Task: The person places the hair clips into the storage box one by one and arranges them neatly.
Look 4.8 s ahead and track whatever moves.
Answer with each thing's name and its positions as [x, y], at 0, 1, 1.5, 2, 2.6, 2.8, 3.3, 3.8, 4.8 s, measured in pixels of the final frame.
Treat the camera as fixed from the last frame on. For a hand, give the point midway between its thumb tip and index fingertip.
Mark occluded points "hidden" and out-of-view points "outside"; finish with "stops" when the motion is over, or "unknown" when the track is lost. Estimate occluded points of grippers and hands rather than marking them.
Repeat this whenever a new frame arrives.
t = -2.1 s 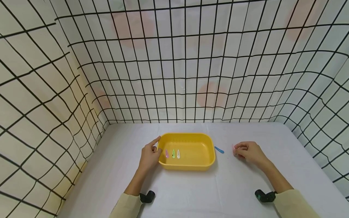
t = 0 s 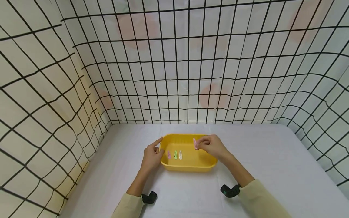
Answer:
pink hair clip: [195, 143] [187, 147] [187, 154] stops
right hand: [199, 145] [191, 149] [189, 154] [189, 154] [189, 154] [191, 151] [199, 144] [212, 140] [224, 147]

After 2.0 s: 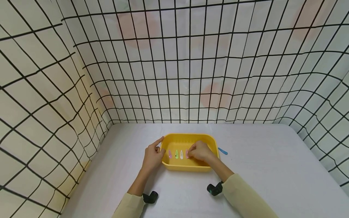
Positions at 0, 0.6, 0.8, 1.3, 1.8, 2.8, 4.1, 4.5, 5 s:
right hand: [190, 154] [191, 154] [192, 151] [200, 144] [213, 140] [226, 147] [225, 152] [227, 150] [229, 152]

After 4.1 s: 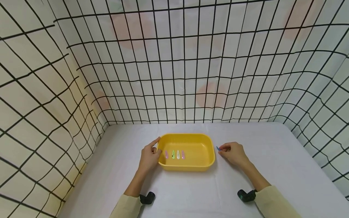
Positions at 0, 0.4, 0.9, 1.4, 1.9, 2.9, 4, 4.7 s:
blue hair clip: [219, 149] [221, 148] [222, 149] [223, 151] [222, 146] [206, 142] [188, 146] [188, 153]
right hand: [221, 151] [224, 149] [225, 151] [225, 149] [225, 144] [209, 142] [192, 145] [191, 152]

